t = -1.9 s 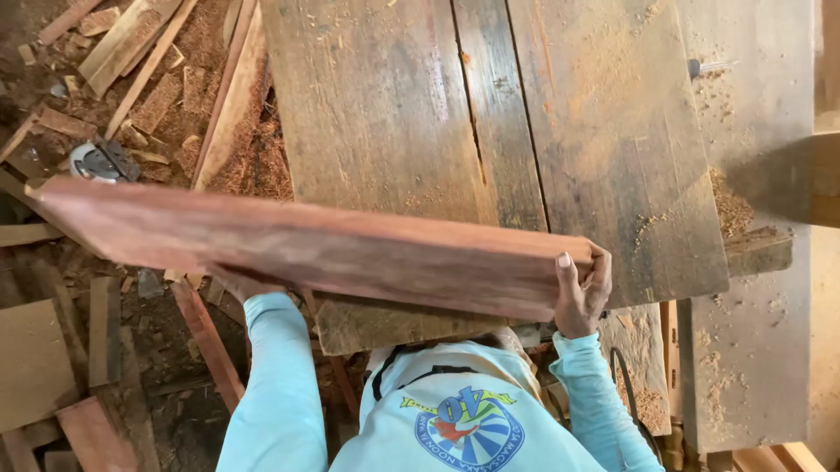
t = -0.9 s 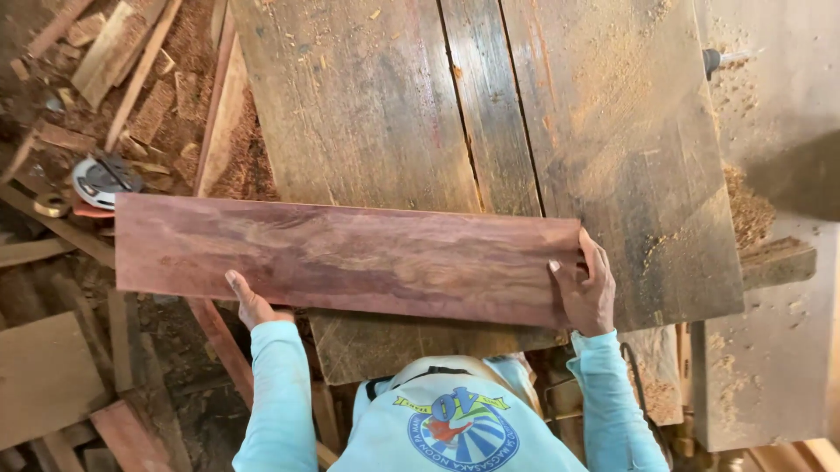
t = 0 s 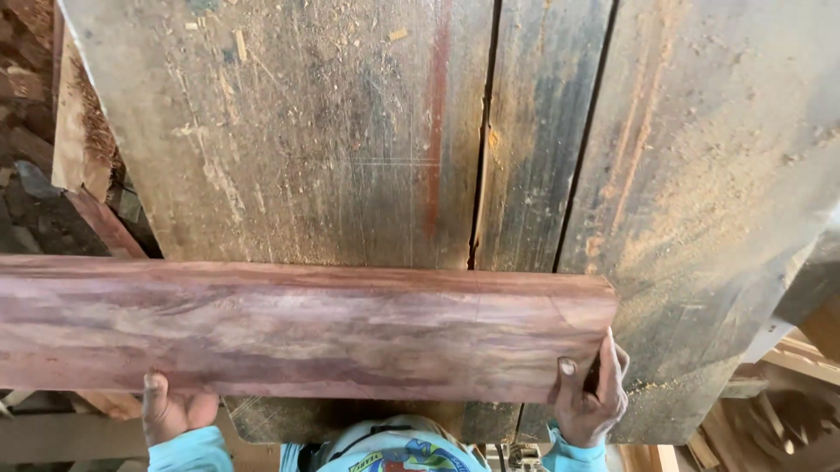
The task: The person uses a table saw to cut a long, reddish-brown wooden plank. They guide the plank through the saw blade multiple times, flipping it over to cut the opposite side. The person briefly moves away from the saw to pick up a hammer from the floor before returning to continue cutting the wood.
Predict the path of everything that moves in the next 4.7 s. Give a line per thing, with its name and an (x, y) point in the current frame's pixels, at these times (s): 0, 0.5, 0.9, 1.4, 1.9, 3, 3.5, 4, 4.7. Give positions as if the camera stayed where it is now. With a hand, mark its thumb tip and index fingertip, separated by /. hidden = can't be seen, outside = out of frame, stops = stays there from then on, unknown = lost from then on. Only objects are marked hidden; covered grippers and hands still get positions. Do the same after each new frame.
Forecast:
long reddish-brown wooden plank: (282, 330) (291, 330) (288, 321) (263, 304) (246, 297) (240, 278) (237, 278) (230, 271) (223, 258)
left hand: (152, 378)/(163, 350) (136, 387)/(151, 341) (172, 371)/(178, 341) (152, 348)/(156, 326) (151, 317)/(157, 297) (144, 300)/(161, 275) (137, 304)/(152, 274) (131, 293)/(146, 268) (120, 285)/(135, 258)
right hand: (567, 356)/(609, 332) (566, 358)/(611, 329) (536, 387)/(603, 334) (539, 390)/(572, 333) (565, 389)/(589, 348) (569, 372)/(597, 326) (576, 369)/(600, 322) (575, 368)/(605, 321) (577, 353)/(610, 308)

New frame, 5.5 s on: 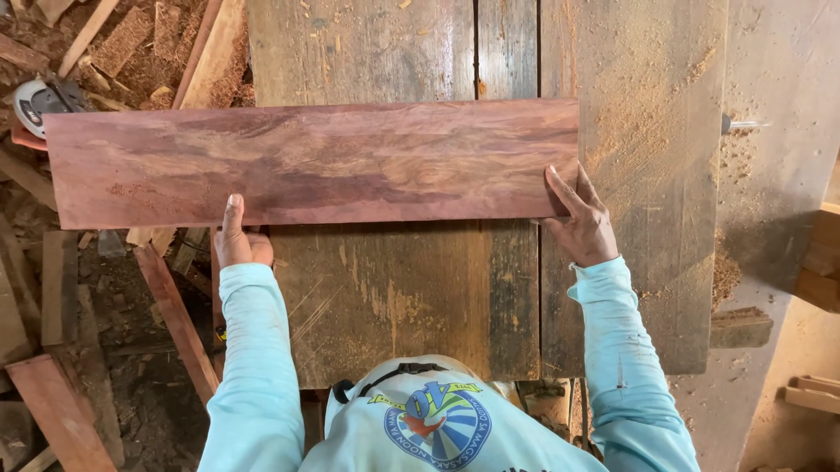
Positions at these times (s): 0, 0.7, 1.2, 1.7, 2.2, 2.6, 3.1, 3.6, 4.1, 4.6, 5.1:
long reddish-brown wooden plank: (312, 164) (313, 153) (312, 146) (311, 138) (310, 125) (310, 114) (305, 66) outside outside outside (314, 212)
left hand: (232, 201)/(232, 195) (227, 192)/(229, 187) (225, 185)/(227, 181) (222, 178)/(225, 176) (220, 167)/(222, 164) (218, 158)/(220, 155) (208, 110)/(208, 107) (173, 36)/(173, 33) outside/(135, 22) outside/(151, 6) (199, 244)/(195, 228)
right hand: (543, 223)/(550, 166) (542, 213)/(552, 156) (544, 203)/(553, 146) (544, 195)/(553, 136) (541, 183)/(555, 123) (544, 170)/(557, 108) (541, 111)/(560, 46) (563, 27)/outside outside outside (540, 281)/(574, 229)

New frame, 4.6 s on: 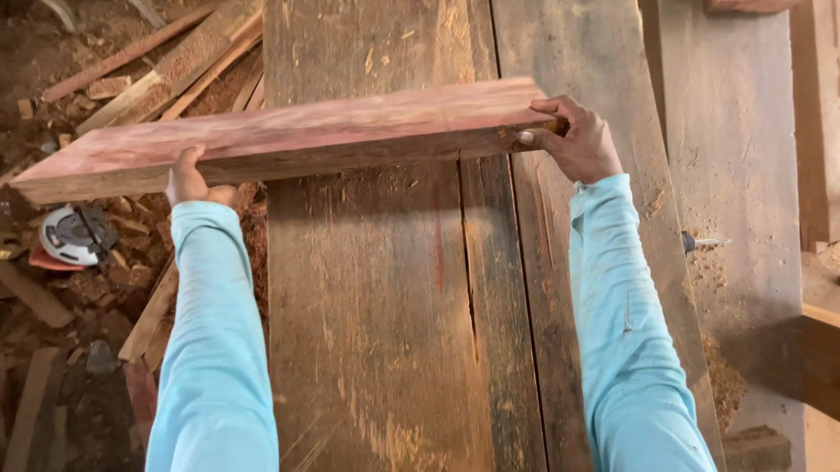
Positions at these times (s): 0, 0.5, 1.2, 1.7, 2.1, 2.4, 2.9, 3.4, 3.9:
long reddish-brown wooden plank: (289, 142) (300, 319) (287, 385) (297, 397) (299, 393) (297, 383) (291, 360) (273, 333) (278, 321)
left hand: (196, 144)/(183, 151) (188, 351)/(188, 334) (209, 440)/(208, 422) (202, 450)/(209, 429) (198, 452)/(211, 436) (200, 436)/(210, 427) (209, 407)/(211, 397) (217, 374)/(215, 372) (217, 360)/(217, 354)
right hand: (523, 134)/(536, 101) (516, 388)/(543, 335) (512, 424)/(524, 380) (525, 445)/(525, 403) (524, 439)/(522, 395) (522, 428)/(523, 388) (519, 409)/(520, 367) (515, 384)/(517, 340) (514, 371)/(515, 326)

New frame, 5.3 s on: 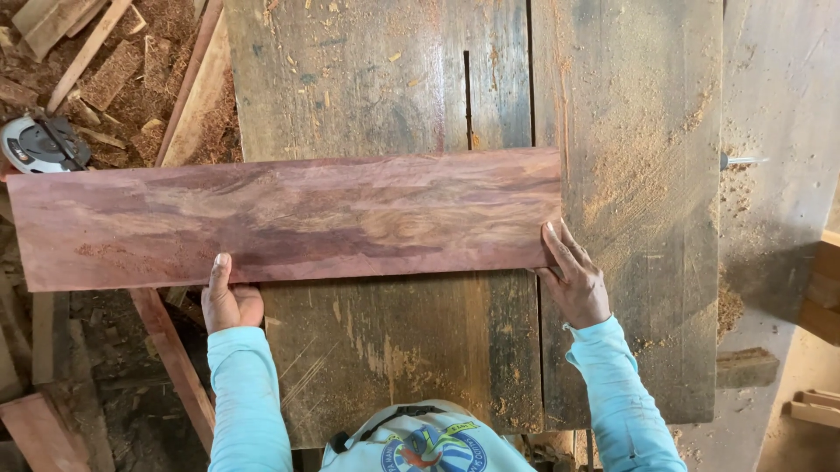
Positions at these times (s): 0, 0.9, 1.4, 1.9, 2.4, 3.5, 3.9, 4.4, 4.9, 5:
long reddish-brown wooden plank: (289, 220) (281, 198) (277, 183) (272, 164) (268, 142) (291, 241) (296, 293) (300, 310) stops
left hand: (221, 261)/(221, 252) (216, 242)/(214, 233) (211, 224)/(212, 219) (206, 208)/(205, 201) (202, 185)/(202, 181) (197, 279)/(200, 273) (212, 337)/(214, 336) (212, 350)/(220, 338) (200, 362)/(215, 346) (212, 351)/(209, 340)
right hand: (537, 271)/(547, 224) (534, 248)/(545, 201) (530, 233)/(544, 186) (529, 214)/(545, 165) (528, 191)/(544, 139) (522, 310)/(539, 273) (527, 355)/(543, 322) (525, 368)/(534, 335) (524, 360)/(534, 329) (525, 360)/(534, 329)

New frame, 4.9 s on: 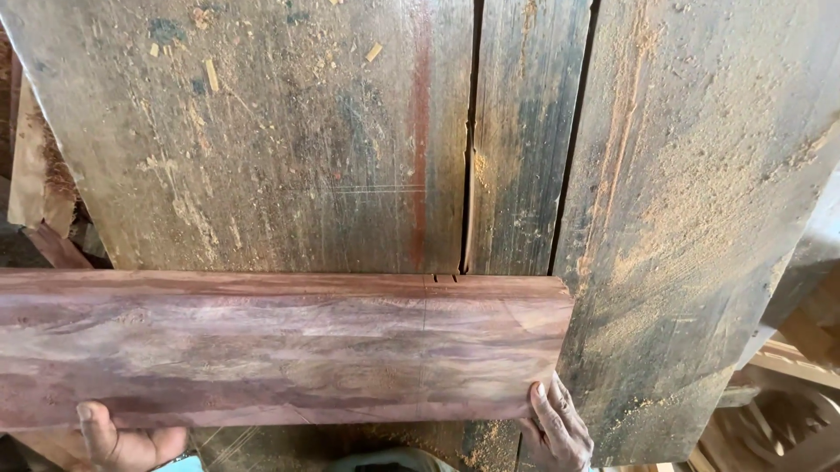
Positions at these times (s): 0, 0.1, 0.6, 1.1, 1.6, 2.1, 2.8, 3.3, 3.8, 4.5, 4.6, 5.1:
long reddish-brown wooden plank: (226, 349) (226, 352) (199, 344) (140, 355) (158, 348) (146, 347) (129, 348) (137, 332) (124, 319) (111, 282) (110, 280) (104, 257)
left hand: (87, 409)/(121, 364) (96, 407)/(105, 366) (113, 397)/(120, 374) (101, 391)/(107, 363) (112, 372)/(118, 374) (100, 372)/(120, 342) (82, 375)/(95, 340) (86, 357)/(99, 325) (76, 343)/(87, 311) (63, 312)/(71, 282) (58, 309)/(69, 278) (51, 289)/(66, 256)
right hand: (517, 414)/(536, 387) (518, 415)/(537, 388) (522, 415)/(540, 385) (528, 419)/(551, 386) (538, 425)/(560, 395) (538, 426)/(563, 393) (541, 421)/(567, 387) (550, 407)/(576, 375) (549, 396)/(581, 361) (554, 368)/(591, 329) (554, 364)/(590, 325) (552, 349)/(595, 308)

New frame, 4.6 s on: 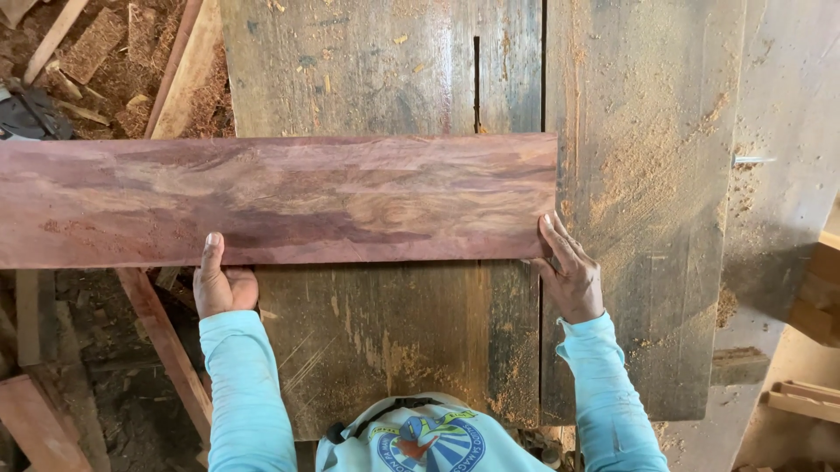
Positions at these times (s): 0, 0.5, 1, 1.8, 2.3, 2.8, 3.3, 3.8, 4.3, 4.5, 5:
long reddish-brown wooden plank: (265, 201) (266, 186) (265, 180) (262, 161) (261, 154) (256, 136) (238, 79) (280, 177) (277, 276) (281, 292) (304, 289)
left hand: (212, 242)/(212, 233) (212, 227)/(212, 219) (206, 221)/(207, 214) (203, 200)/(203, 193) (198, 200)/(200, 192) (196, 178)/(195, 172) (187, 124)/(190, 123) (206, 226)/(206, 217) (210, 323)/(212, 315) (199, 332)/(208, 318) (203, 331)/(201, 327)
right hand: (532, 260)/(545, 217) (529, 249)/(546, 204) (528, 242)/(545, 198) (525, 227)/(543, 182) (526, 217)/(545, 171) (525, 198)/(543, 148) (526, 120)/(547, 63) (524, 230)/(538, 186) (510, 338)/(533, 299) (523, 323)/(545, 295) (516, 303)/(537, 288)

